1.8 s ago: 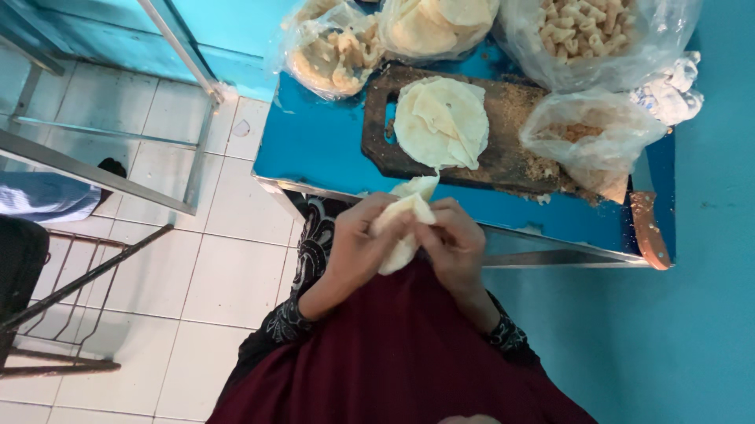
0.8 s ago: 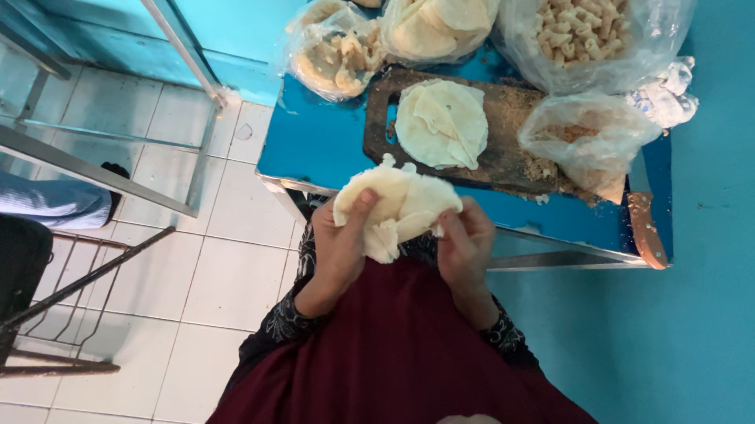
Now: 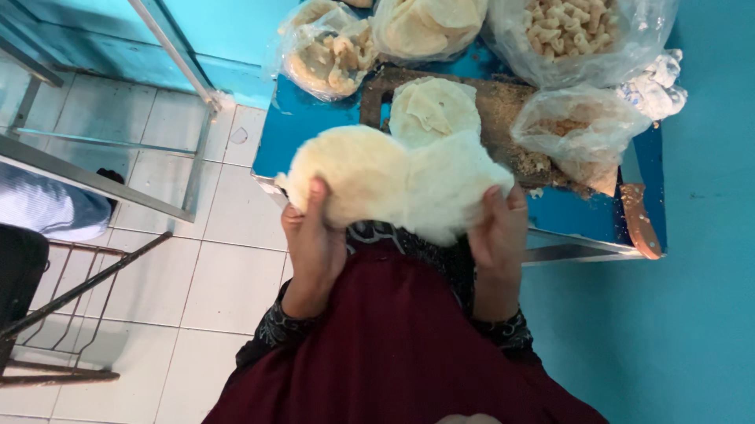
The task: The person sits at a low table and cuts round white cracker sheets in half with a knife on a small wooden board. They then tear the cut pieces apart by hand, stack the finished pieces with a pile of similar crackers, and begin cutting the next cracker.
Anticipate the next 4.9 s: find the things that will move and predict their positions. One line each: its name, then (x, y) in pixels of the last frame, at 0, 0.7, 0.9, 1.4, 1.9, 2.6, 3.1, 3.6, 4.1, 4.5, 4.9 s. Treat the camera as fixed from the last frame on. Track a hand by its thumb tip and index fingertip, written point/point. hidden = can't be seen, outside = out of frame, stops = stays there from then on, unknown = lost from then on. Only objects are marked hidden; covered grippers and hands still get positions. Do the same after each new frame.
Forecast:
round white cracker sheet: (455, 186) (432, 112) stops
round white cracker sheet: (349, 177) (318, 174) (320, 172) (357, 162) (393, 166) (390, 173) (379, 185) (418, 208) stops
left hand: (317, 184)/(328, 169) (279, 171)/(292, 151) (282, 169)/(296, 150) (299, 170)/(336, 146) (360, 185)/(383, 168) (395, 207)/(386, 201) (351, 187)/(365, 167) (412, 233)/(416, 211) (414, 229)/(413, 213) (408, 225)/(407, 218) (407, 224)/(409, 223)
right hand: (490, 188)/(489, 170) (456, 129)/(442, 113) (450, 158)/(436, 137) (449, 168)/(444, 143) (414, 190)/(411, 184) (414, 194)/(414, 189) (389, 222)/(394, 218) (420, 216)/(428, 194) (418, 223)/(419, 206) (419, 225)/(417, 213) (424, 220)/(420, 215)

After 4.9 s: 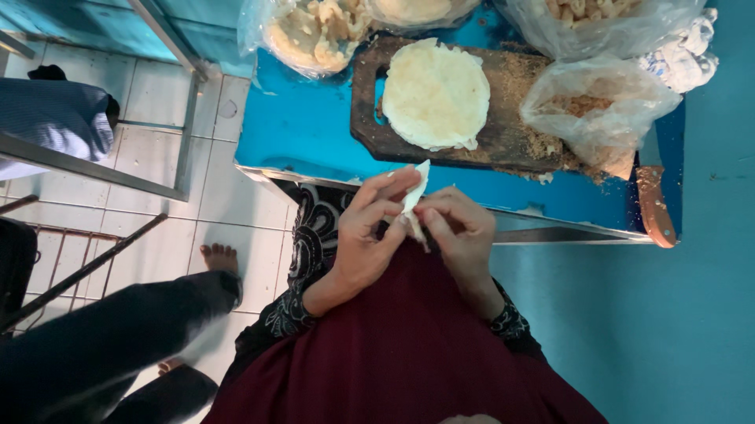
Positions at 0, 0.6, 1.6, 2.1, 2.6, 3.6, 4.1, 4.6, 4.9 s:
round white cracker sheet: hidden hidden hidden hidden hidden hidden (443, 177) (547, 143) (435, 91)
round white cracker sheet: (413, 200) (416, 196) (421, 187) (417, 189) (414, 199) (400, 209) (394, 182) (286, 159) (283, 153)
left hand: (405, 215)/(408, 214) (394, 200)/(402, 202) (400, 206)/(396, 194) (403, 193)/(403, 180) (392, 195)/(390, 186) (401, 197)/(398, 184) (372, 186)/(380, 184) (231, 155)/(250, 129) (238, 154)/(259, 134)
right hand: (424, 209)/(420, 205) (448, 185)/(436, 187) (417, 209)/(429, 179) (428, 194)/(435, 189) (429, 187)/(437, 175) (417, 198)/(420, 193) (436, 178)/(438, 157) (594, 114)/(582, 105) (457, 125)/(444, 101)

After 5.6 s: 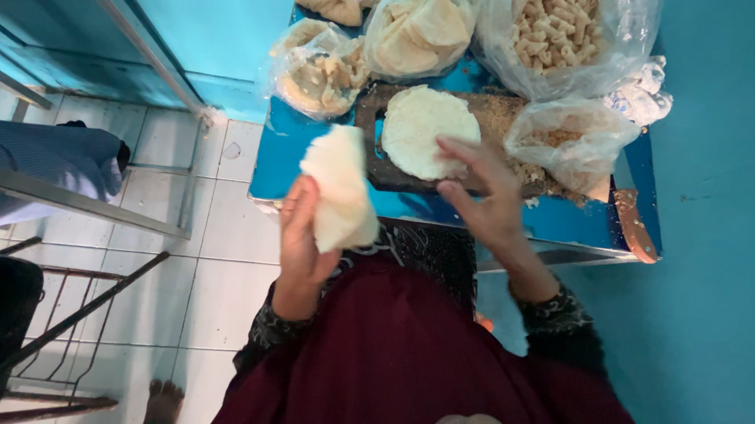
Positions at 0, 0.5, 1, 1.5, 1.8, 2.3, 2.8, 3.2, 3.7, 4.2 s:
round white cracker sheet: (340, 188) (400, 208) (416, 228) (420, 228) (412, 208) (397, 202) (384, 229) (390, 241) (409, 238) (408, 254)
left hand: (307, 182)/(330, 168) (347, 195)/(356, 187) (408, 229)/(408, 201) (356, 199)/(423, 200) (355, 199)/(414, 193) (343, 205)/(406, 191) (397, 236)/(348, 178) (392, 225)/(372, 201) (377, 227)/(384, 231) (390, 237)/(397, 228)
right hand: (435, 185)/(435, 143) (447, 192)/(444, 178) (427, 222)/(430, 202) (456, 193)/(457, 179) (429, 228)/(444, 214) (401, 229)/(400, 222) (415, 231)/(404, 231) (416, 237)/(418, 220) (438, 215)/(435, 215) (436, 219)/(435, 217)

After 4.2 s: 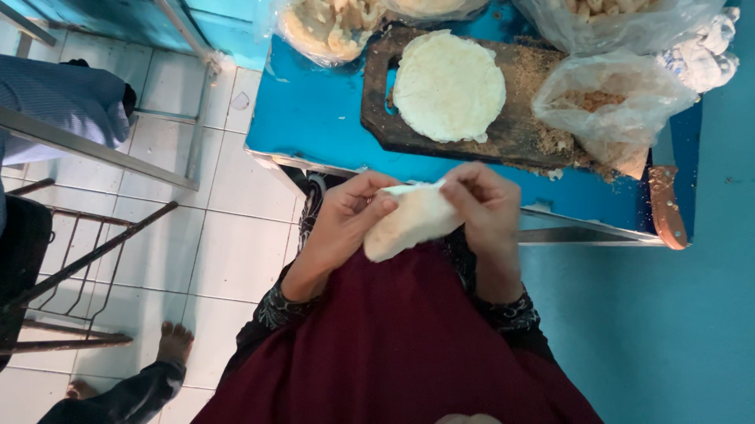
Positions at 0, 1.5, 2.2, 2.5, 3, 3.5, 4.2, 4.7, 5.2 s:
round white cracker sheet: (412, 219) (411, 237) (409, 206) (406, 211) (413, 220) (411, 222) (430, 69) (434, 19) (460, 21)
left hand: (394, 200)/(402, 191) (413, 218)/(420, 185) (416, 216)/(410, 204) (404, 214)/(404, 207) (397, 210)/(398, 206) (399, 224)/(394, 216) (388, 73)/(372, 47) (443, 13)/outside (441, 15)/outside
right hand: (445, 184)/(445, 181) (426, 221)/(428, 219) (422, 212)/(422, 208) (419, 216)/(418, 212) (439, 208)/(438, 208) (423, 210)/(428, 195) (483, 62)/(461, 52) (447, 17)/(450, 11) (482, 7)/outside

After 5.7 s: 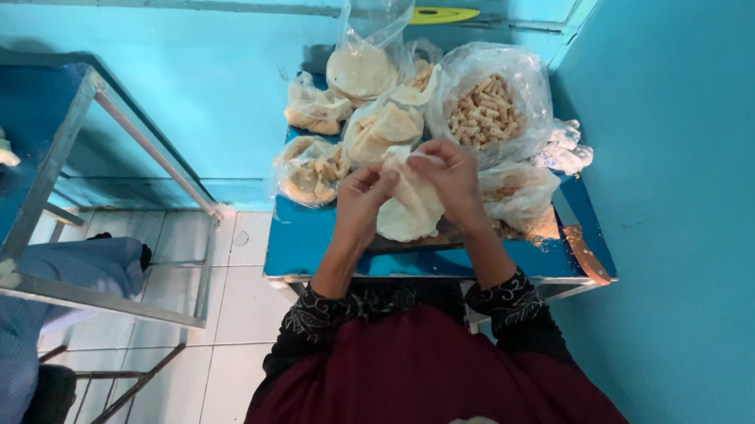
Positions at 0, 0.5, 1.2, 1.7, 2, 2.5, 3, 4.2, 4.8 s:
round white cracker sheet: hidden hidden hidden hidden (435, 194) (479, 147) (403, 202) (399, 177) hidden
round white cracker sheet: (406, 179) (400, 192) (403, 206) (413, 196) (385, 202) (270, 226) (288, 236) (411, 210) (405, 208)
left hand: (398, 175)/(399, 164) (375, 179)/(372, 175) (403, 193)/(392, 174) (412, 189)/(405, 172) (362, 178)/(363, 173) (254, 207)/(261, 207) (273, 217)/(277, 216) (380, 195)/(386, 192) (386, 209)/(383, 172)
right hand: (410, 164)/(413, 159) (416, 162)/(418, 152) (410, 182)/(410, 175) (423, 182)/(426, 173) (453, 178)/(444, 166) (484, 152)/(484, 142) (401, 232)/(397, 215) (432, 205)/(426, 189) (423, 200)/(424, 174)

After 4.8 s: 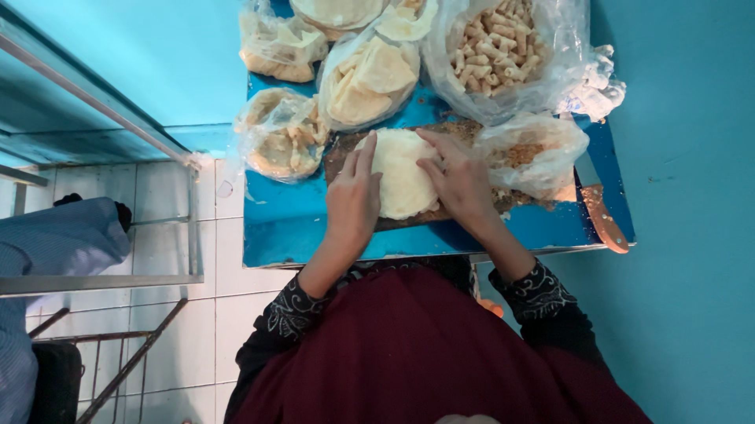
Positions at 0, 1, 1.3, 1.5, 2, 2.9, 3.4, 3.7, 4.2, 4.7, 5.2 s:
knife with wooden handle: (592, 192) (596, 194) (624, 198) (628, 180) (605, 163) (425, 200) (422, 200) (423, 200) (420, 201) (420, 200) (414, 196)
left hand: (378, 176)/(372, 132) (401, 202)/(390, 166) (397, 200)/(389, 175) (396, 202)/(387, 177) (393, 201)/(386, 169) (383, 213)/(377, 196) (355, 202)/(348, 179) (372, 189)/(384, 153) (376, 190)/(404, 156) stops
right hand: (421, 164)/(422, 132) (609, 219)/(626, 191) (629, 230)/(633, 217) (629, 222)/(616, 208) (590, 206)/(601, 189) (440, 233)/(442, 197) (438, 236)/(440, 201) (437, 236)/(440, 201) (439, 239)/(440, 206) (437, 240)/(438, 207) (432, 236)/(430, 204)

